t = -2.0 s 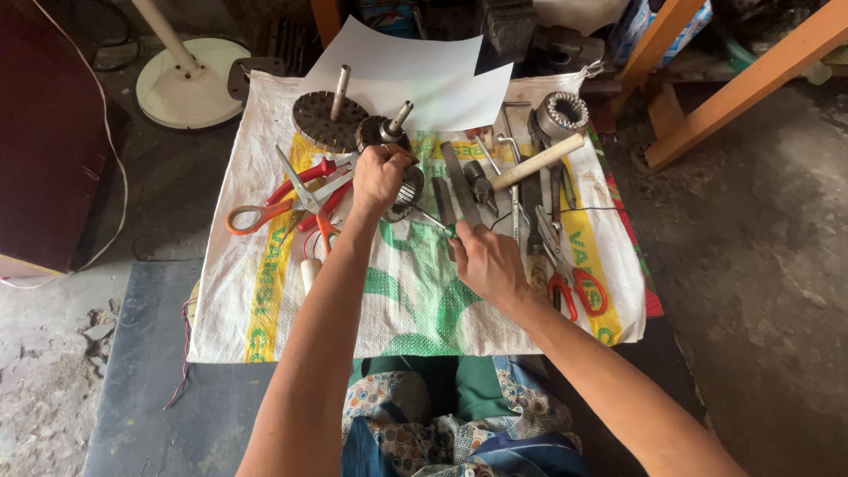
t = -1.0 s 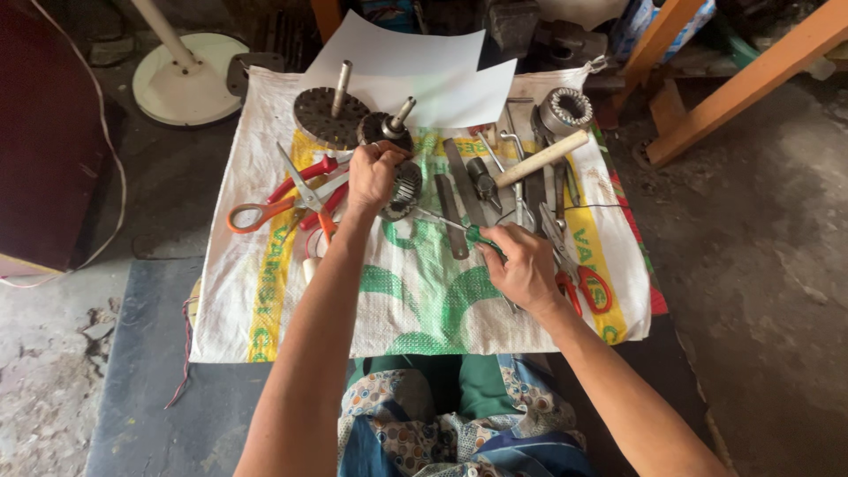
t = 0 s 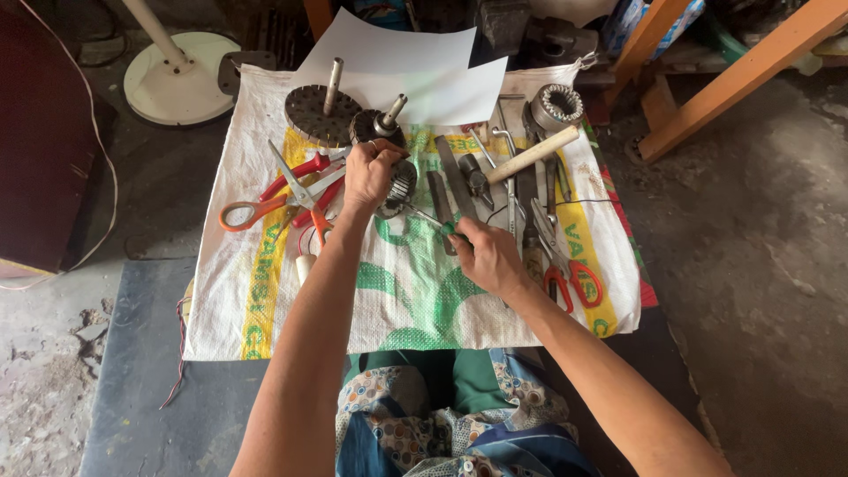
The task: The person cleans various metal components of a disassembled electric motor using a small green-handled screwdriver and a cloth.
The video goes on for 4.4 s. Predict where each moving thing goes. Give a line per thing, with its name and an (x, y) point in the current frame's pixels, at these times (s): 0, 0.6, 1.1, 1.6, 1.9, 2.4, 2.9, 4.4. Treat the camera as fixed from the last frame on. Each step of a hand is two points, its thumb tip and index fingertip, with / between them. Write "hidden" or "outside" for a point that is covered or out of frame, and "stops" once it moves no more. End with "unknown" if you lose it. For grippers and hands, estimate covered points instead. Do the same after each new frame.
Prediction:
green-handled screwdriver: (445, 228) (463, 227) (464, 228) (452, 223) (453, 224) (464, 229) stops
left hand: (391, 152)/(400, 150) (413, 149)/(415, 148) (424, 160)/(419, 152) (416, 159)/(415, 152) (418, 158)/(415, 154) (411, 153)/(414, 157) (427, 153)/(408, 155) (414, 156)/(403, 154)
right hand: (453, 236)/(461, 237) (473, 239)/(478, 232) (476, 244)/(480, 241) (464, 234)/(470, 228) (462, 231)/(468, 232) (475, 239)/(482, 236) (476, 232)/(481, 229) (474, 234)/(477, 231)

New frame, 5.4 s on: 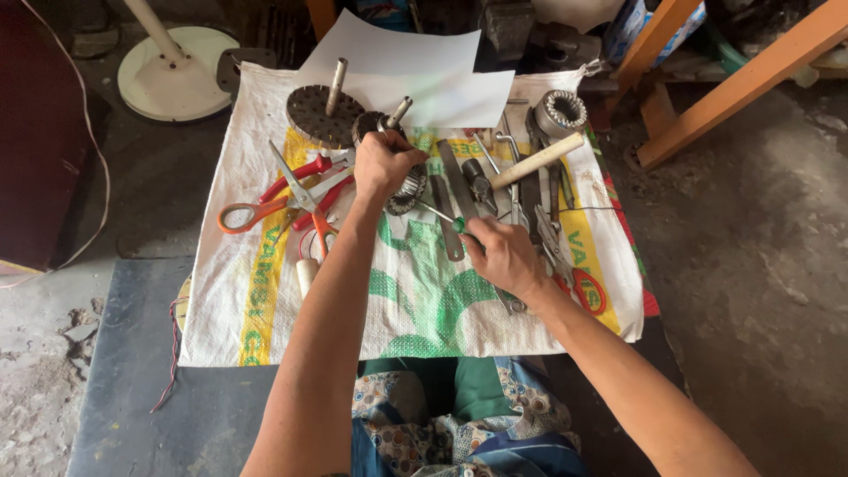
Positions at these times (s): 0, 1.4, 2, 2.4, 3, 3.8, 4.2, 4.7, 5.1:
green-handled screwdriver: (456, 224) (480, 209) (461, 216) (449, 218) (446, 222) (454, 223) (447, 220) (450, 217) (479, 226)
left hand: (422, 156)/(410, 154) (414, 143)/(401, 132) (409, 148)/(404, 147) (416, 149)/(408, 146) (415, 150)/(402, 149) (408, 148)/(401, 146) (410, 149)/(403, 147) (406, 148)/(403, 146) (402, 144)/(395, 149)
right hand: (463, 237)/(471, 235) (494, 223)/(499, 214) (472, 231)/(476, 223) (462, 228)/(464, 227) (453, 233)/(459, 233) (464, 239)/(470, 235) (452, 228)/(462, 232) (455, 226)/(466, 230) (488, 239)/(494, 233)

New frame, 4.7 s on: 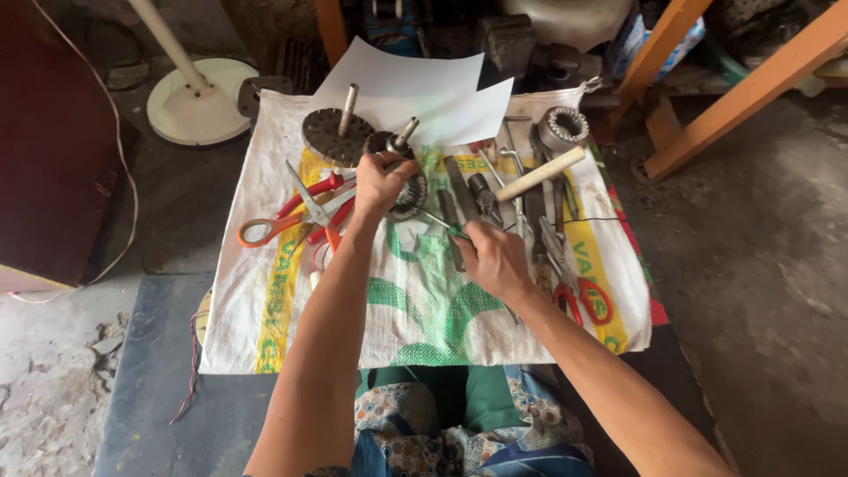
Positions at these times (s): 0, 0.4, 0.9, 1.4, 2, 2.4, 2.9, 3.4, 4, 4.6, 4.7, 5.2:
green-handled screwdriver: (453, 229) (481, 237) (471, 235) (459, 228) (457, 228) (488, 229) (467, 237) (465, 236) (468, 236) (474, 242) (474, 243) (463, 231)
left hand: (411, 165)/(408, 163) (407, 161)/(400, 166) (426, 159)/(404, 171) (426, 160)/(404, 167) (426, 164)/(405, 169) (420, 160)/(400, 168) (424, 162)/(404, 169) (440, 161)/(413, 169) (435, 158)/(410, 168) stops
right hand: (459, 238)/(470, 241) (490, 249)/(496, 244) (480, 247)/(485, 242) (463, 241)/(476, 238) (462, 240)/(473, 235) (499, 243)/(505, 235) (477, 250)/(483, 244) (473, 249)/(482, 247) (472, 243)/(481, 249) (483, 254)/(490, 251) (482, 254)/(490, 253) (470, 243)/(477, 242)

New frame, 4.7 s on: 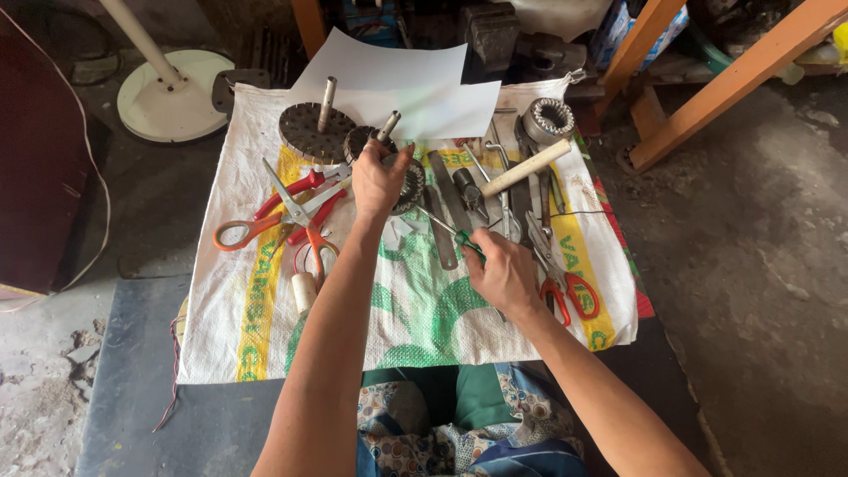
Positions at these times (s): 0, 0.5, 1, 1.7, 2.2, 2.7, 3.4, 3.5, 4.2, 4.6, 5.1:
green-handled screwdriver: (458, 236) (447, 223) (448, 229) (451, 219) (459, 220) (452, 222) (486, 221) (476, 230) (454, 227) (456, 228) (450, 218)
left hand: (412, 147)/(387, 160) (414, 148)/(389, 158) (417, 151)/(393, 164) (430, 158)/(392, 178) (422, 159)/(393, 175) (426, 161)/(398, 172) (420, 159)/(393, 169) stops
right hand: (467, 247)/(475, 246) (455, 236)/(461, 234) (452, 236)/(462, 234) (460, 230)/(465, 231) (462, 235)/(468, 222) (459, 234)/(470, 224) (503, 238)/(515, 229) (489, 242)/(496, 234) (468, 240)/(469, 226) (471, 244)/(468, 229) (462, 232)/(462, 224)

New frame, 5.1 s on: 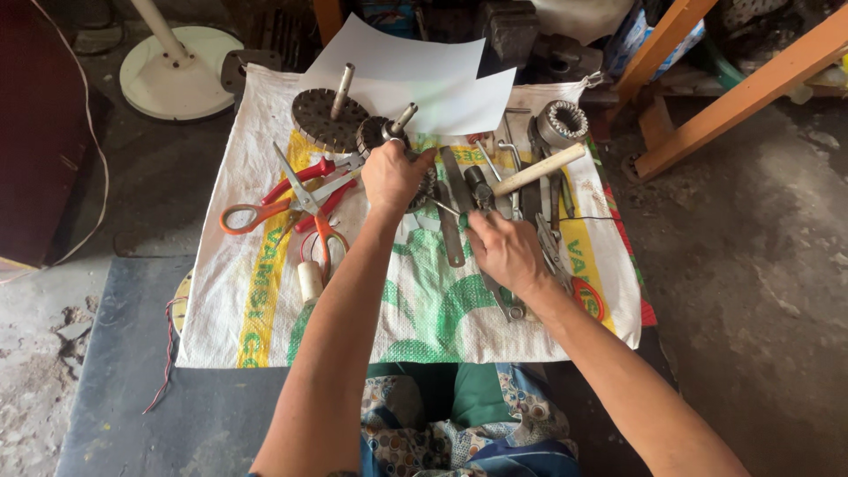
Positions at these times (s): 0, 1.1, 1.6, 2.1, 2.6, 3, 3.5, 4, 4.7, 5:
green-handled screwdriver: (464, 217) (479, 228) (469, 234) (461, 227) stops
left hand: (434, 152)/(405, 163) (437, 156)/(409, 165) (432, 152)/(402, 164) (435, 157)/(405, 169) (435, 157)/(405, 166) (429, 153)/(402, 163) (412, 137)/(395, 131) (406, 135)/(396, 141) (411, 142)/(401, 148) (412, 143)/(402, 145)
right hand: (475, 232)/(475, 224) (488, 245)/(496, 234) (476, 246)/(483, 234) (474, 240)/(480, 236) (464, 242)/(472, 237) (468, 244)/(473, 236) (472, 242)/(481, 236) (472, 239)/(478, 233) (467, 237)/(473, 230) (466, 232)/(472, 232)

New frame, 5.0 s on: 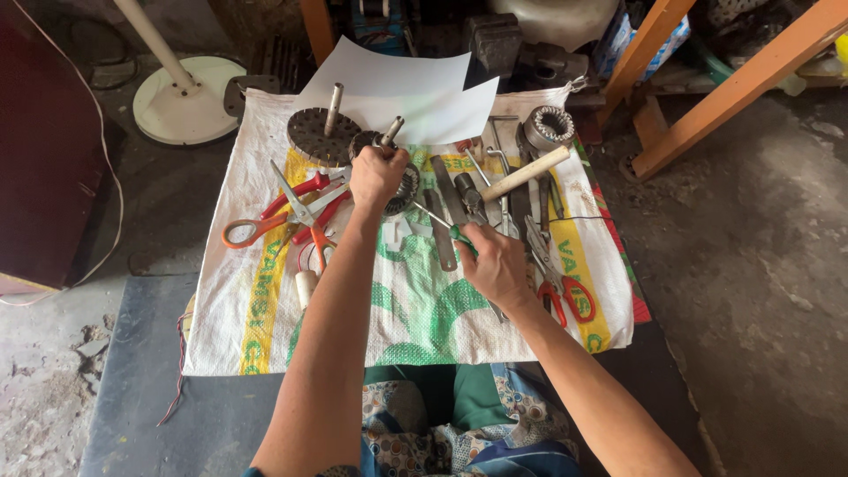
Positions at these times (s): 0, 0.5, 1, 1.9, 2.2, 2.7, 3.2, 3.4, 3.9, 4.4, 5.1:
green-handled screwdriver: (452, 231) (448, 227) (434, 230) (461, 245) (469, 239) (466, 231) stops
left hand: (403, 152)/(395, 155) (405, 153)/(394, 156) (410, 156)/(401, 159) (417, 157)/(400, 159) (403, 135)/(397, 170) (395, 145)/(388, 179) (382, 158)/(379, 154) (381, 200)/(363, 191) (420, 226)/(420, 226) (413, 236)/(416, 236) (417, 237)/(418, 236)
right hand: (458, 236)/(464, 236) (454, 237)/(461, 233) (450, 252)/(436, 225) (470, 261)/(463, 242) (469, 252)/(469, 231) (435, 231)/(432, 221) (427, 228)/(428, 227) (434, 230)/(430, 229) (427, 232)/(426, 231) (430, 238)/(429, 236) (429, 239)/(431, 237)

